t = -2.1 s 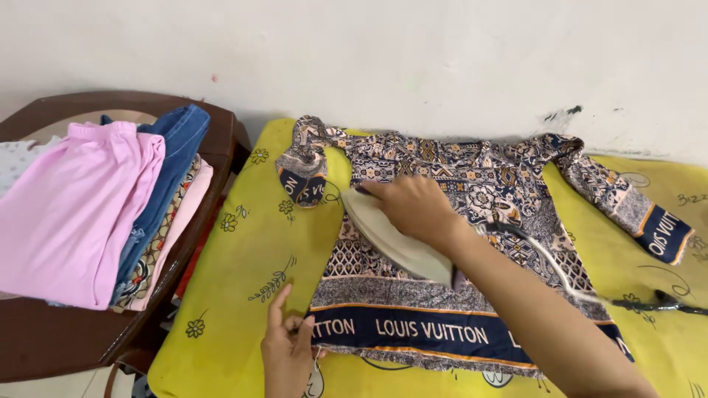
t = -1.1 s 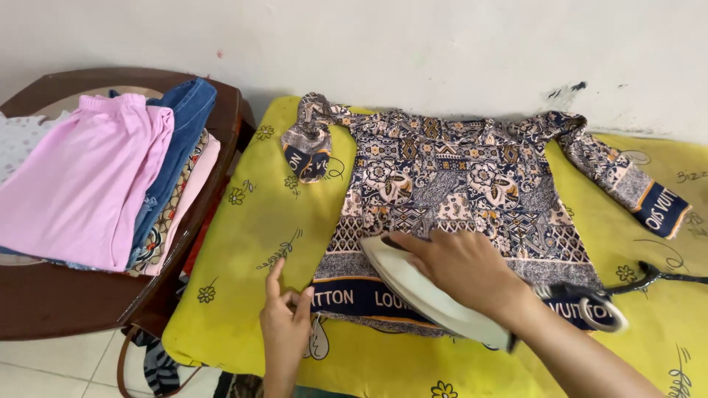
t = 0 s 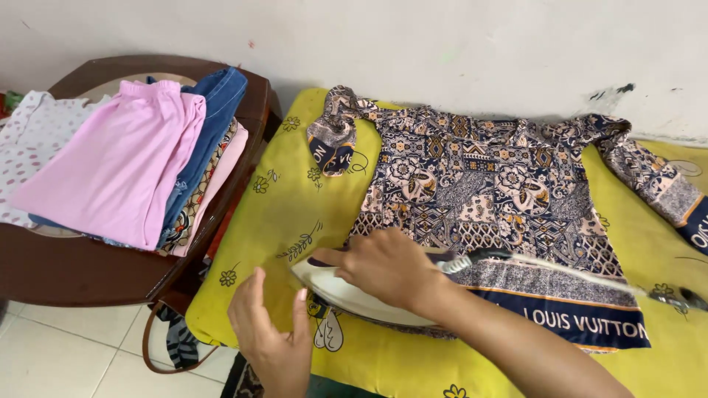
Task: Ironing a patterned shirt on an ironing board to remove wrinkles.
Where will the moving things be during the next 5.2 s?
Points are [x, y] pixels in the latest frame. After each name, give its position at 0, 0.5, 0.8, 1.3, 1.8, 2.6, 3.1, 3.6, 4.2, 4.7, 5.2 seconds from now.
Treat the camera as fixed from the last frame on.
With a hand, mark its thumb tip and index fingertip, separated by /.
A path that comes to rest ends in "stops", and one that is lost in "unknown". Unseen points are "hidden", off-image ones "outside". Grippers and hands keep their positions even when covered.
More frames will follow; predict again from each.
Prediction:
white and purple electric iron: [371, 285] [481, 321] [421, 217] [439, 263] [410, 241] [447, 259] [628, 327] [464, 290] [632, 301] [632, 313] [573, 298]
left hand: [302, 292]/[255, 271] [395, 277]/[377, 229] [399, 276]/[364, 237] [399, 277]/[364, 237] [395, 275]/[365, 234] [391, 282]/[365, 236] [359, 291]/[344, 245] [345, 293]/[334, 247] [345, 292]/[325, 249] [341, 288]/[324, 248] [330, 285]/[319, 246]
right hand: [331, 271]/[317, 247] [457, 292]/[438, 259] [398, 179]/[394, 163] [409, 229]/[400, 202] [394, 204]/[381, 184] [418, 255]/[445, 236] [618, 345]/[645, 328] [413, 333]/[438, 311] [589, 290]/[628, 287] [593, 327]/[624, 314] [495, 296]/[536, 295]

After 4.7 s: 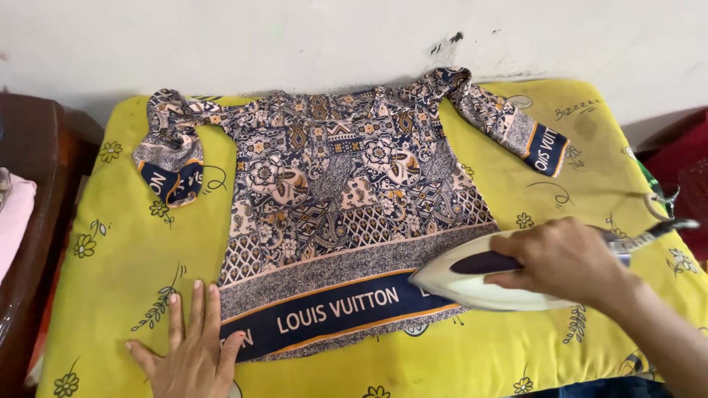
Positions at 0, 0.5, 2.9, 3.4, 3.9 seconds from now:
white and purple electric iron: [507, 269] [442, 286] [584, 106] stops
patterned Louis Vuitton shirt: [350, 208] [350, 208] [446, 187] outside [435, 13]
left hand: [245, 325]/[213, 285] [231, 326]/[206, 286] [323, 139]/[335, 128] outside [238, 63]/[229, 49]
right hand: [486, 279]/[507, 256] [395, 284]/[432, 267] unknown

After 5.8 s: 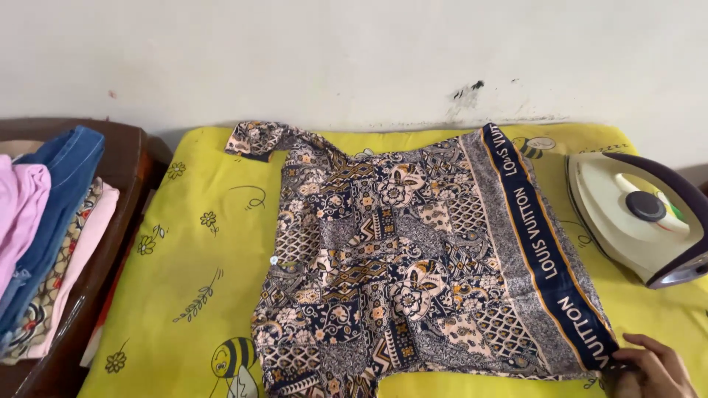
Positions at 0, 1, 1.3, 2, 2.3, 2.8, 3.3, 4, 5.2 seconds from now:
white and purple electric iron: [642, 217] [642, 217] [642, 217] [642, 217] [642, 217] [642, 217] [625, 210] [330, 190] [311, 189]
patterned Louis Vuitton shirt: [415, 263] [406, 258] [391, 250] [405, 260] stops
left hand: outside/[323, 391] [302, 196]/[283, 187] [287, 185]/[272, 169] [359, 178]/[347, 148] [345, 194]/[324, 172] [340, 229]/[324, 195] [271, 201]/[261, 210] [273, 213]/[250, 193] [257, 225]/[239, 192]
right hand: [633, 375]/[615, 358] [523, 167]/[518, 166] [488, 136]/[505, 135] [505, 135]/[515, 113] [439, 186]/[451, 157] [477, 253]/[497, 212] [610, 170]/[635, 171] [299, 186]/[324, 164] [278, 177]/[303, 157]

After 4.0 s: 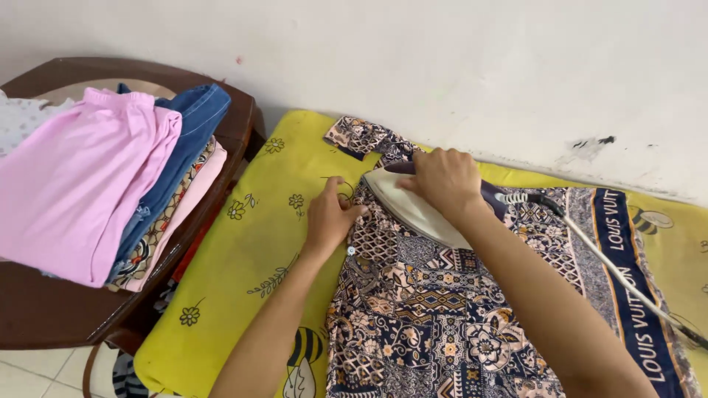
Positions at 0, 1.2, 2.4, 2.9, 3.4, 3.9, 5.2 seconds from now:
white and purple electric iron: [434, 203] [407, 196] [426, 239] [413, 206] [523, 311] [562, 215] [653, 248]
left hand: [362, 209]/[343, 183] [343, 217]/[335, 179] [360, 236]/[350, 229] [361, 237]/[343, 197] [405, 217]/[407, 189] [463, 209]/[451, 179] [461, 208]/[450, 179]
right hand: [399, 190]/[428, 176] [377, 176]/[406, 162] [402, 234]/[425, 213] [385, 190]/[412, 172] [490, 303]/[524, 283] [519, 185]/[566, 190] [617, 203]/[673, 224]

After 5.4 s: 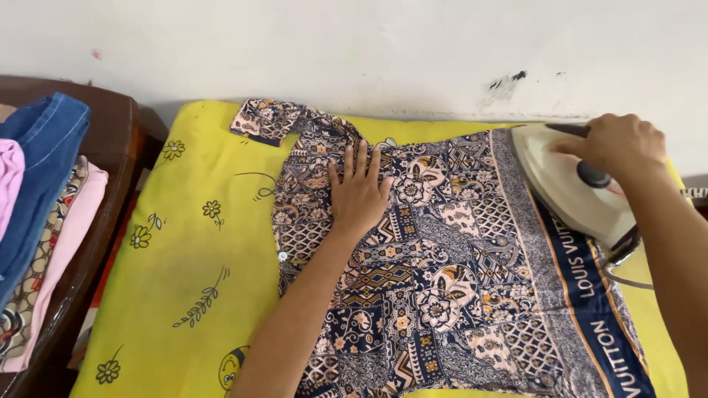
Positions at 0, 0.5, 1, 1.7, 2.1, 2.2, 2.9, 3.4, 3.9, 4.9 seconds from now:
white and purple electric iron: [582, 184] [550, 337] [566, 254] [498, 363] [608, 383] [661, 388] [400, 308] [349, 324] [351, 347] [353, 281]
left hand: [391, 176]/[376, 147] [382, 243]/[363, 208] [369, 350]/[351, 299] outside/[333, 330] outside/[330, 330] outside/[333, 331] [305, 397]/[288, 379] [289, 385]/outside outside [338, 372]/[301, 328]
right hand: [543, 147]/[595, 154] [512, 336]/[548, 317] [531, 249]/[557, 229] [461, 386]/[494, 360] [591, 389]/[622, 375] [646, 393]/[682, 385] [365, 329]/[394, 298] [302, 340]/[331, 308] [304, 370]/[333, 334] [306, 285]/[336, 255]

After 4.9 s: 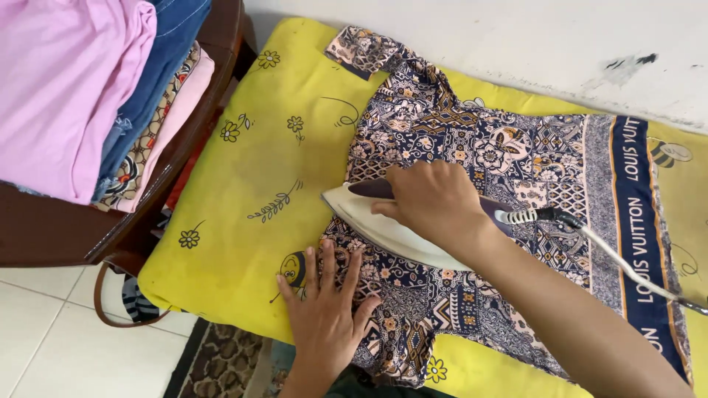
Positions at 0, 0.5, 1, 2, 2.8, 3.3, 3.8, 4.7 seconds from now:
white and purple electric iron: [414, 221] [394, 238] [458, 204] [566, 132] [657, 270] outside outside outside
patterned Louis Vuitton shirt: [489, 221] [489, 221] [489, 221] [489, 221] [489, 221] [489, 221] [492, 224] [512, 190]
left hand: [379, 298]/[356, 249] [374, 303]/[343, 248] [409, 270]/[380, 219] [404, 274]/[382, 223] [398, 276]/[377, 226] unknown
right hand: [372, 211]/[405, 192] [355, 229]/[387, 209] [416, 187]/[456, 176] [525, 101]/[573, 102] [623, 230]/[676, 248] outside outside/[651, 391] [688, 255]/[694, 239]

